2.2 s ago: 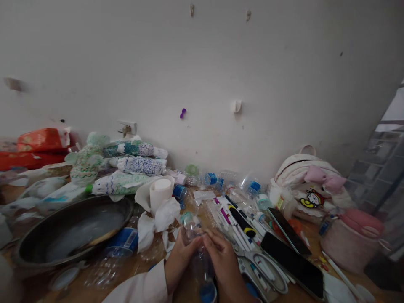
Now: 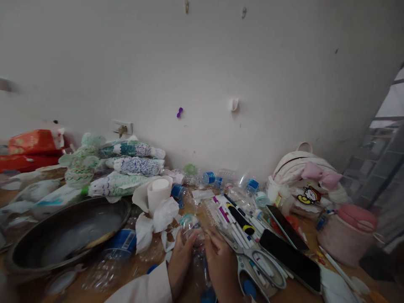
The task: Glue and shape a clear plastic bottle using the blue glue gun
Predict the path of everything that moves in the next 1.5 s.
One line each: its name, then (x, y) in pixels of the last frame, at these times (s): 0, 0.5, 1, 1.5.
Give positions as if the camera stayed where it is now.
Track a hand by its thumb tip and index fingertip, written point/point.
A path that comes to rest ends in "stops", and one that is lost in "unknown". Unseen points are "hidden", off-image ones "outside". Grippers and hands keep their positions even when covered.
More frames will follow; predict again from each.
left hand: (196, 230)/(192, 226) (197, 232)/(192, 222) (200, 234)/(190, 223) (191, 225)/(184, 219)
right hand: (205, 230)/(199, 229) (207, 234)/(201, 228) (204, 238)/(194, 235) (201, 235)/(206, 224)

